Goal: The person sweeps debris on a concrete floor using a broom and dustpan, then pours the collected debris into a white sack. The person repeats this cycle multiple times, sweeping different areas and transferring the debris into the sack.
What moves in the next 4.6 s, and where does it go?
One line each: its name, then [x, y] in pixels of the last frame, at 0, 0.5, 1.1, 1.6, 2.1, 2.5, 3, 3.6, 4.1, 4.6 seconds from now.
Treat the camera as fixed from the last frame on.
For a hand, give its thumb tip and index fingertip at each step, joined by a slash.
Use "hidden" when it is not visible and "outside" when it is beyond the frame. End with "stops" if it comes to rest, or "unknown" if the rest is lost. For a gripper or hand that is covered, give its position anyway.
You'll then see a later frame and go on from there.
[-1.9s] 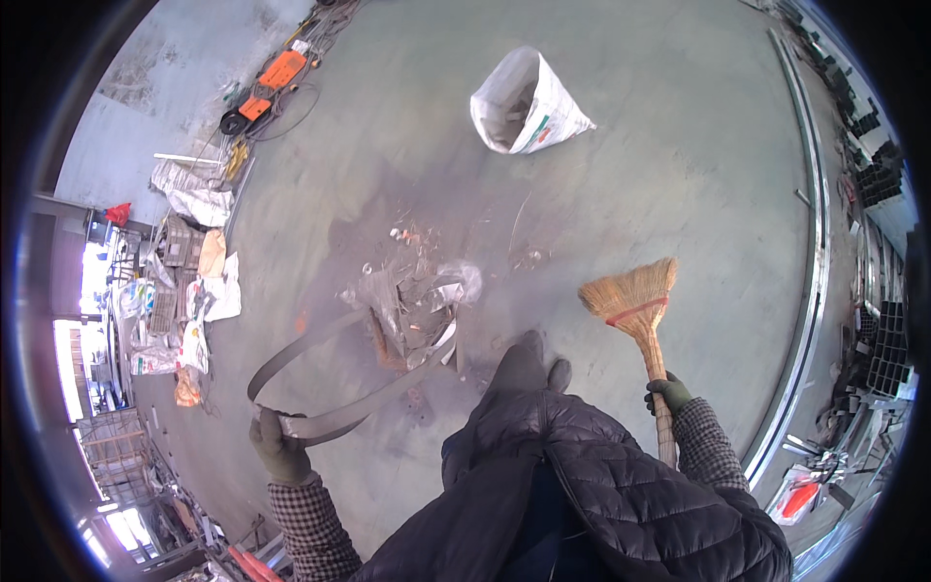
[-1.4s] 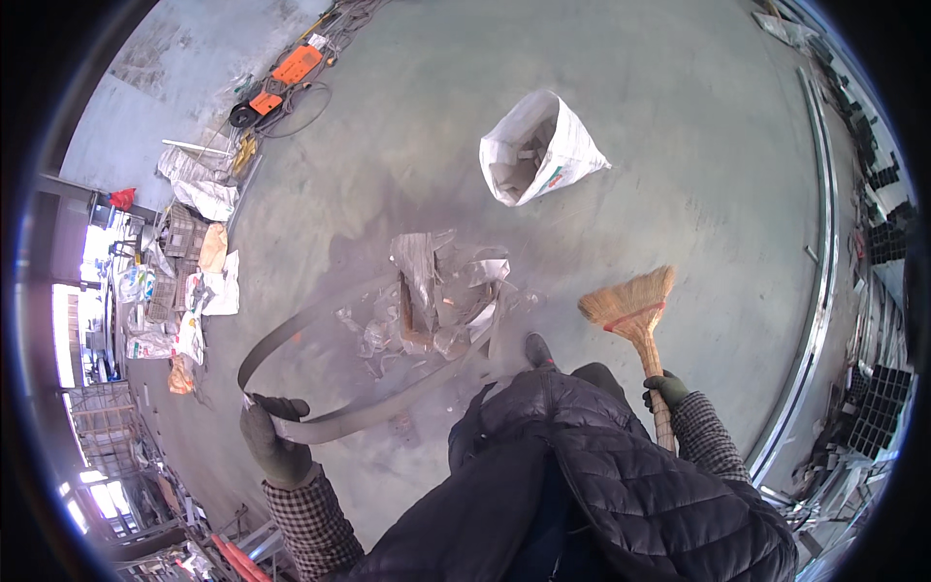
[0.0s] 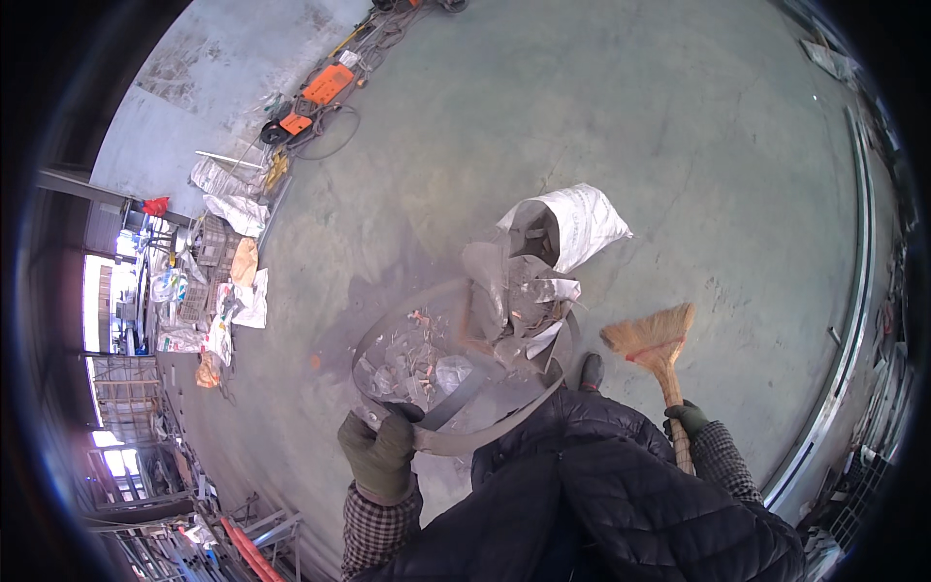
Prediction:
straw broom: [658, 355] [621, 201] [438, 211] [529, 198] [526, 189] [539, 195] [594, 226] [608, 251] [535, 235] [589, 230]
metal dustpan with loop handle: [487, 342] [484, 355] [450, 361] [441, 352] [438, 335] [439, 329] [450, 319] [464, 334] [449, 306] [471, 287]
left hand: [400, 413]/[408, 412] [425, 412]/[436, 410] [464, 408]/[456, 403] [454, 385]/[445, 384] [453, 394]/[443, 380] [427, 351]/[420, 353] [349, 332]/[357, 347] [382, 340]/[383, 341] [410, 301]/[414, 303] [446, 204]/[439, 221]
right hand: [668, 412]/[669, 404] [701, 346]/[704, 291] [548, 210]/[515, 181] [679, 194]/[633, 152] [683, 198]/[648, 156] [703, 227]/[670, 180] [748, 288]/[723, 236] [740, 344]/[730, 295] [675, 323]/[662, 278] [692, 363]/[699, 312]

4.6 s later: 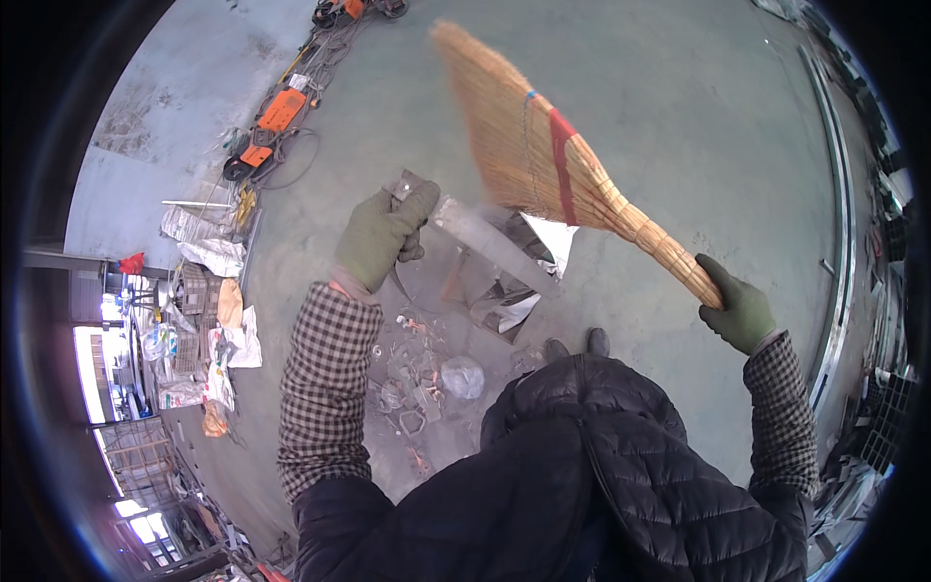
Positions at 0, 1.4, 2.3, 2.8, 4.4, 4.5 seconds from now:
straw broom: [585, 189] [696, 163] [657, 235] [661, 203] stops
metal dustpan with loop handle: [473, 269] [564, 196] [565, 155] [567, 110] [526, 122] [524, 122]
white woven sack: [545, 242] [545, 242] [545, 242] [555, 212] [565, 202] [565, 201]
left hand: [432, 184]/[426, 206] [594, 129]/[555, 129] [550, 110]/[518, 120] [570, 112]/[535, 114] outside outside/[297, 14]
right hand: [710, 310]/[707, 257] [730, 295]/[732, 264] [648, 298]/[651, 301] [545, 254]/[555, 260] [575, 210]/[576, 230] [573, 207]/[576, 225]

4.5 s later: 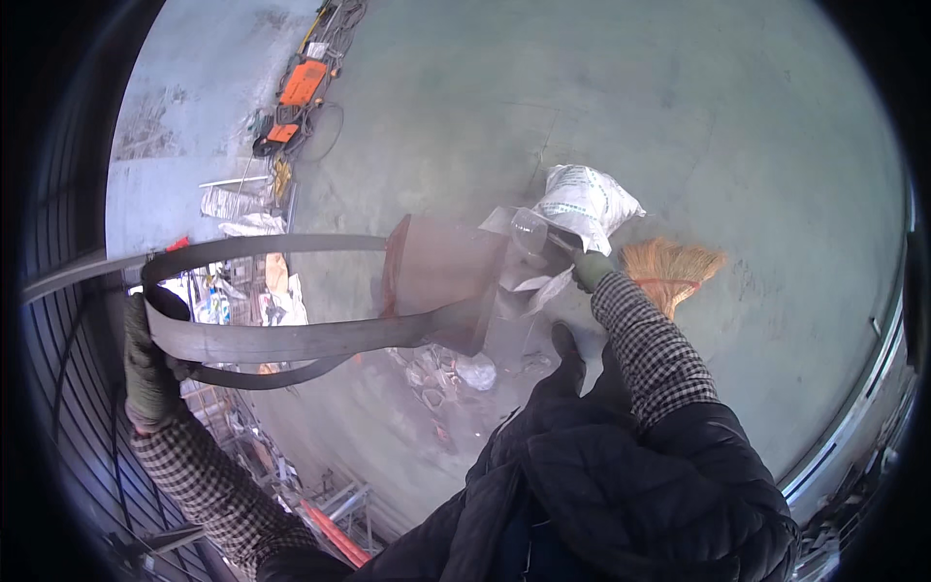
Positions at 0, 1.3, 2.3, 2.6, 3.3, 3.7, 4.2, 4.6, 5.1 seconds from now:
straw broom: [668, 288] [668, 288] [620, 357] [637, 355] [446, 458] [506, 422] [460, 448] [448, 468] [485, 524]
metal dustpan with loop handle: [433, 281] [461, 333] [484, 484] [530, 528] [548, 537] [499, 522] [489, 524] [521, 537] [551, 549]
white woven sack: [577, 221] [519, 238] [494, 282] stops
left hand: [132, 343]/[165, 286] [399, 374]/[398, 373] [477, 520]/[489, 522] [506, 563]/[519, 564] [522, 581]/[535, 579] [498, 571]/[511, 569] [489, 581]/[499, 581] [522, 577]/[534, 577] outside
right hand: [573, 250]/[575, 269] [560, 264]/[569, 268] [650, 378]/[657, 377] [664, 396]/[672, 383] [489, 467]/[494, 457] [557, 459]/[565, 433] [496, 458]/[502, 451] [503, 486]/[506, 467] [520, 500]/[524, 488]

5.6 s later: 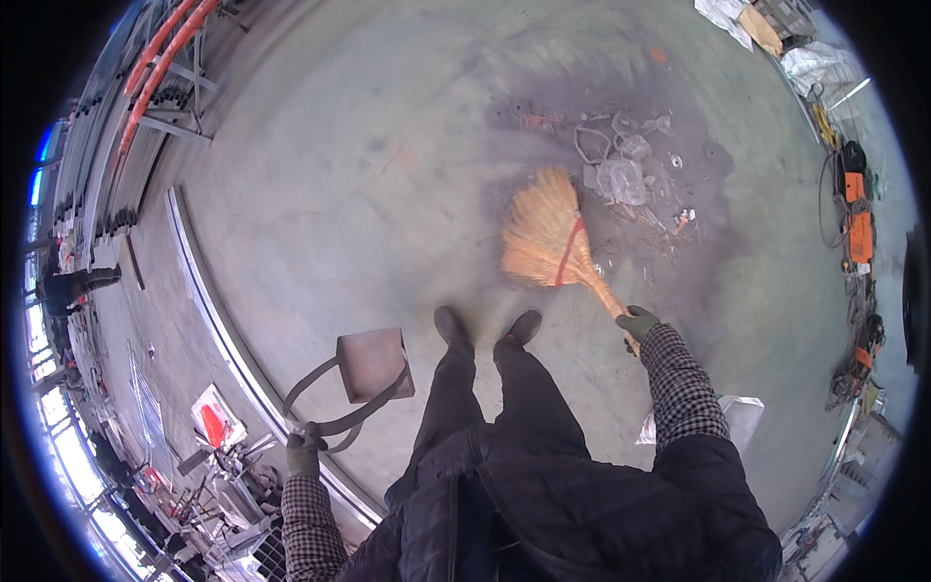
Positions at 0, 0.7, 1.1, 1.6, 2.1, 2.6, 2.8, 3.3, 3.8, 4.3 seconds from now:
straw broom: [572, 258] [480, 306] [588, 256] [467, 255] [598, 245] [543, 298] [611, 265] [656, 326] [652, 338] [610, 268]
metal dustpan with loop handle: [372, 367] [384, 379] [364, 381] [381, 381] [396, 348] [406, 317] [416, 299] [489, 230] [563, 209] [561, 213]
left hand: [311, 422]/[315, 429] [336, 445]/[341, 451] [336, 449]/[342, 458] [338, 445]/[341, 453] [347, 424]/[345, 428] [332, 386]/[326, 388] [347, 350]/[337, 353] [432, 259]/[414, 249] [515, 227]/[496, 214] [519, 227]/[504, 213]
right hand: [615, 318]/[620, 313] [562, 353]/[566, 336] [645, 318]/[654, 303] [537, 312]/[539, 305] [645, 314]/[648, 311] [613, 342]/[625, 334] [653, 336]/[665, 335] [617, 444]/[631, 444] [600, 341]/[615, 354] [544, 311]/[572, 313]

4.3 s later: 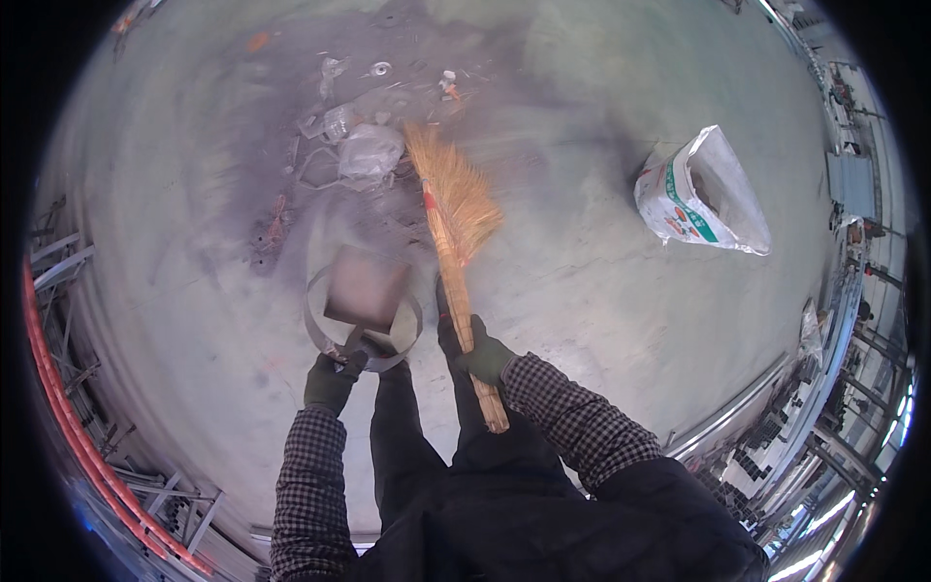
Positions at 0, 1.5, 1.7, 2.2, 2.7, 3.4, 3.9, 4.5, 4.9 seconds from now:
straw broom: [451, 247] [525, 200] [536, 190] [509, 55] [430, 58] [451, 148] [467, 57] [459, 153] [481, 124]
metal dustpan with loop handle: [365, 292] [390, 224] [405, 194] [405, 137] [362, 121] [375, 124] [389, 126] [376, 138] [378, 132]
left hand: [362, 359]/[346, 358] [380, 260]/[367, 266] [390, 194]/[372, 211] [405, 153]/[385, 163] [427, 150]/[415, 164] [414, 157]/[399, 163] [413, 161]/[399, 165] [401, 208]/[385, 207] [415, 156]/[395, 163]
right hand: [460, 360]/[481, 313] [548, 360]/[563, 315] [558, 343]/[571, 301] [530, 184]/[547, 155] [469, 133]/[487, 137] [531, 222]/[553, 224] [540, 150]/[548, 150] [531, 238]/[550, 241] [573, 222]/[582, 226]

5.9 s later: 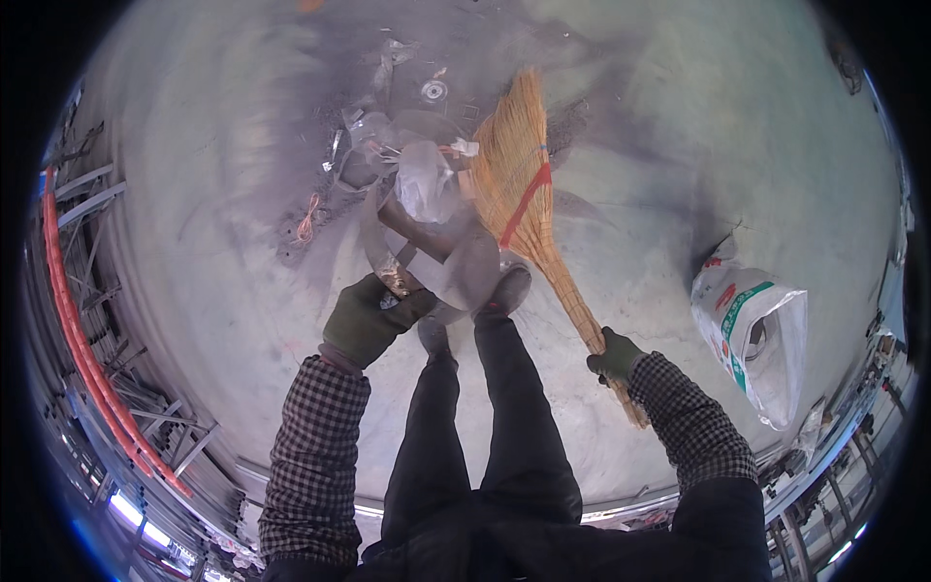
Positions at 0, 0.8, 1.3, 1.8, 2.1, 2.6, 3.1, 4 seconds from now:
straw broom: [529, 226] [565, 197] [493, 269] [529, 296] [596, 315] [578, 363] [584, 401] [652, 431]
metal dustpan with loop handle: [429, 230] [421, 271] [412, 294] [389, 315] [373, 327] [376, 342] [397, 368] [566, 541]
left hand: [428, 297]/[417, 287] [420, 306]/[416, 308] [409, 323]/[407, 323] [372, 351]/[373, 353] [342, 366]/[347, 379] [321, 340]/[334, 348] [311, 362]/[320, 372] outside
right hand: [590, 361]/[598, 343] [605, 351]/[617, 335] [584, 405]/[592, 386] [617, 450]/[625, 432] [608, 485]/[618, 470] [562, 504]/[571, 492] [561, 503]/[563, 495] [628, 461]/[618, 453]

